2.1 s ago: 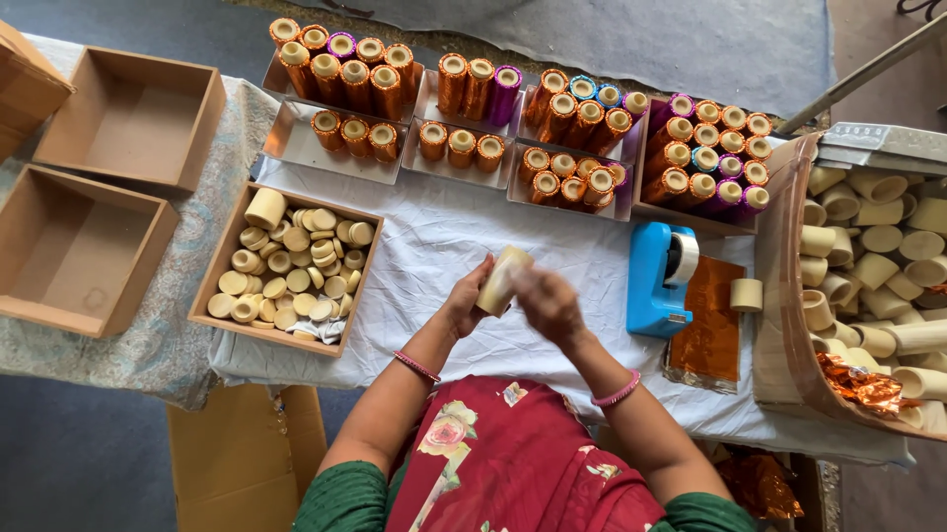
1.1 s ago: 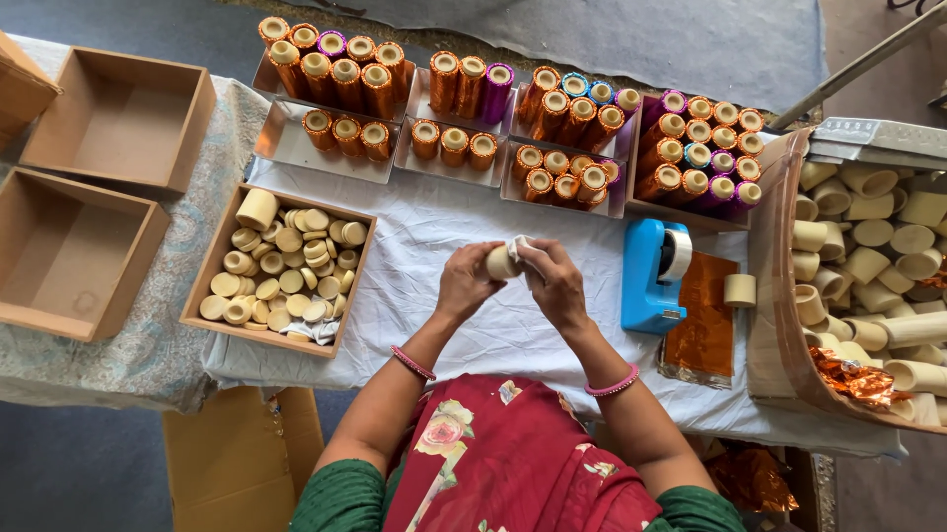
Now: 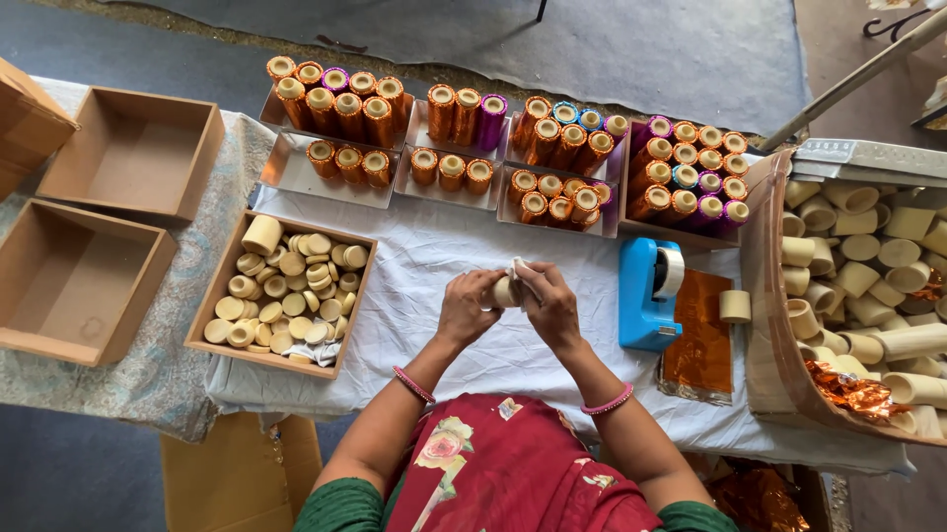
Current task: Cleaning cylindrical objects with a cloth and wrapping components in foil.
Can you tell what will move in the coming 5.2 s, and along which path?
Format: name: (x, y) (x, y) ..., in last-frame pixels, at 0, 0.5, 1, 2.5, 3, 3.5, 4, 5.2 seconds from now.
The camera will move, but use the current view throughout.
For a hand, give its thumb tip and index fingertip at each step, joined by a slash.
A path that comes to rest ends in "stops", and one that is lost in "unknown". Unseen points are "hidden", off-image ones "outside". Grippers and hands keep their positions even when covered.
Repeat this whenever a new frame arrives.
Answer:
small white wiping cloth: (522, 276) (495, 293) (508, 278) (486, 311) (509, 273) (491, 306) (509, 282) (506, 273)
left hand: (499, 308)/(504, 273) (482, 269)/(500, 277) (473, 262)/(503, 273) (477, 270)/(495, 268) (477, 270)/(494, 271) (477, 270)/(494, 270) (479, 272)/(494, 276) (483, 276)/(494, 274)
right hand: (521, 290)/(516, 268) (509, 296)/(503, 279) (503, 308)/(491, 294) (497, 325)/(481, 322) (517, 282)/(516, 267) (493, 325)/(482, 319) (520, 286)/(518, 272) (506, 301)/(497, 287)

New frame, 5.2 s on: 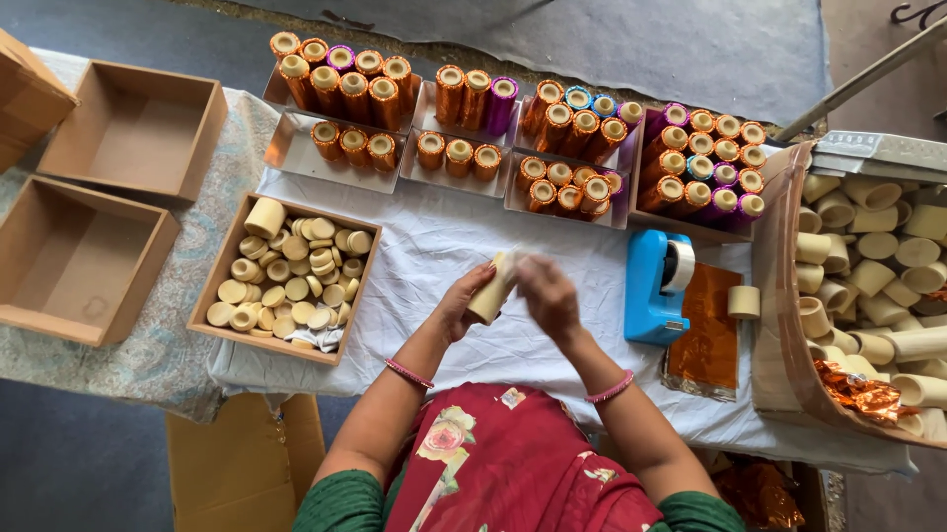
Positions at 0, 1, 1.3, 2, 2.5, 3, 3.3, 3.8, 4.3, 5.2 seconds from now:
small white wiping cloth: (513, 266) (517, 268) (516, 275) (478, 317) (516, 270) (519, 274) (539, 258) (494, 310) (501, 297) (533, 269)
right hand: (513, 295)/(505, 280) (516, 296)/(509, 282) (525, 284)/(517, 272) (501, 320)/(488, 313) (520, 285)/(514, 273) (527, 288)/(521, 273) (535, 278)/(530, 267) (509, 314)/(500, 305) (513, 306)/(503, 298) (533, 283)/(531, 273)

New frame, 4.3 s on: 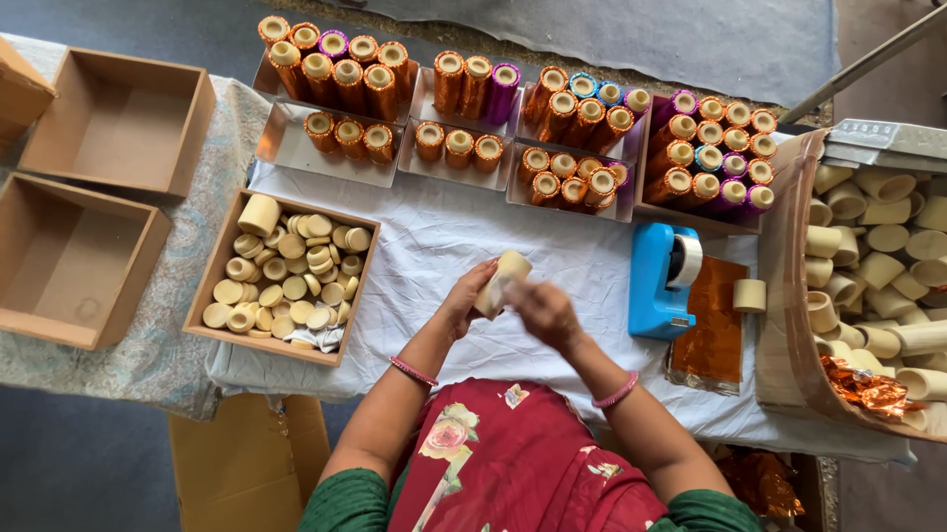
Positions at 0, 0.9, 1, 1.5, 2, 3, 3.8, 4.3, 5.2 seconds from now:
small white wiping cloth: (503, 290) (536, 260) (493, 302) (519, 273) (548, 251) (487, 299) (490, 293) (546, 249) (523, 267)
left hand: (493, 264)/(505, 260) (496, 267)/(504, 262) (489, 263)/(502, 255) (495, 266)/(507, 261) (498, 269)/(505, 267) (487, 264)/(501, 258) (495, 266)/(504, 260) (497, 269)/(505, 259) (498, 289)/(499, 257)
right hand: (515, 299)/(505, 291) (536, 275)/(534, 264) (515, 304)/(503, 297) (529, 285)/(519, 274) (543, 270)/(542, 253) (506, 309)/(496, 298) (510, 302)/(498, 292) (539, 271)/(533, 256) (522, 282)/(520, 264)

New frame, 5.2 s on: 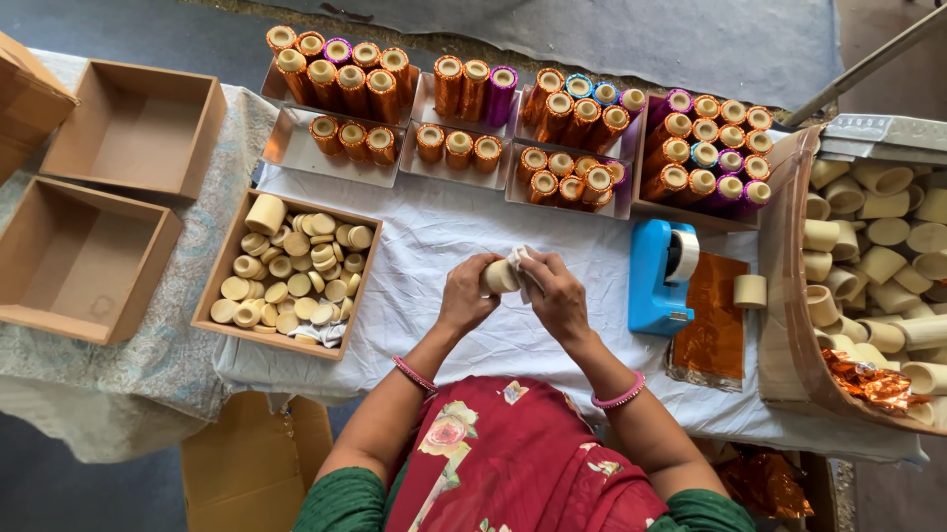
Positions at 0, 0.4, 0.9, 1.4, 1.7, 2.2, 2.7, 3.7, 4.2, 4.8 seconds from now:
small white wiping cloth: (521, 267) (503, 279) (502, 272) (512, 260) (507, 267) (513, 267) (512, 264) (506, 275) stops
left hand: (497, 291)/(498, 259) (494, 291)/(499, 262) (495, 284)/(500, 254) (493, 280)/(499, 251) (494, 277)/(498, 249) (489, 277)/(500, 248) (491, 275)/(501, 252) (504, 273)/(514, 256) (491, 281)/(498, 249) (487, 279)/(496, 249)

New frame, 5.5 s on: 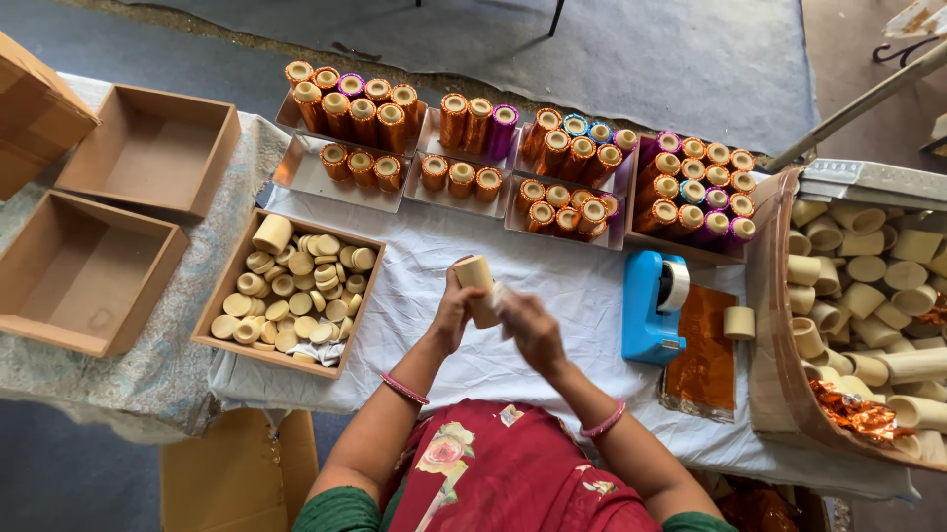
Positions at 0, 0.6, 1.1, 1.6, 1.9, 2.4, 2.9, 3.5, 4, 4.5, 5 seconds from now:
cream cardboard cylinder: (478, 291) (490, 311) (492, 297) (492, 307) (496, 296) (487, 302) (487, 312) (493, 298) stops
small white wiping cloth: (500, 301) (514, 271) (479, 321) (508, 285) (487, 309) (497, 287) (503, 287) (476, 310) (500, 276) (526, 270) (479, 312)
left hand: (481, 288)/(471, 260) (488, 284)/(498, 283) (485, 277)/(491, 265) (493, 287)/(499, 273) (488, 279)/(497, 264) (480, 276)/(491, 264) (484, 281)/(497, 269) (478, 281)/(491, 268) (483, 280)/(495, 270) (488, 281)/(502, 275) (480, 279)/(492, 276)
right hand: (512, 314)/(506, 297) (515, 297)/(506, 286) (503, 326)/(488, 319) (511, 304)/(504, 291) (498, 323)/(483, 316) (500, 309)/(494, 298) (502, 304)/(501, 290) (489, 320)/(486, 309) (509, 299)/(502, 287) (527, 291)/(526, 276) (498, 323)/(490, 312)

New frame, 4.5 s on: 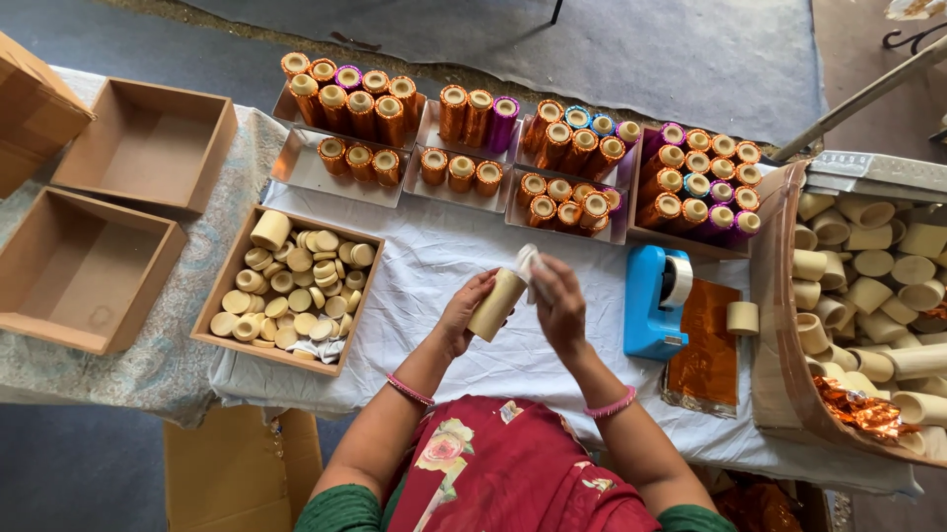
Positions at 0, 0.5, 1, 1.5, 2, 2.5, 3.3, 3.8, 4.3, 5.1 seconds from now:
cream cardboard cylinder: (497, 303) (496, 297) (498, 296) (494, 303) (494, 298) (499, 295) (488, 284) (480, 281) (489, 288) (491, 288)
small white wiping cloth: (528, 266) (481, 309) (486, 307) (520, 271) (510, 295) (476, 320) (492, 298) (504, 294) (486, 304) (509, 284)
left hand: (491, 277)/(504, 270) (482, 275)/(494, 272) (484, 278)/(499, 277) (487, 281)/(497, 277) (483, 276)/(494, 279) (484, 279)/(505, 283) (497, 295)/(492, 270) (479, 296)/(481, 265) (497, 302)/(492, 273) (490, 303)/(495, 273)
right hand: (529, 288)/(528, 272) (501, 320)/(493, 309) (504, 316)/(488, 305) (513, 298)/(514, 277) (511, 307)/(508, 292) (491, 329)/(484, 314) (506, 305)/(498, 288) (504, 305)/(499, 290) (501, 311)/(495, 297) (513, 300)/(508, 280)

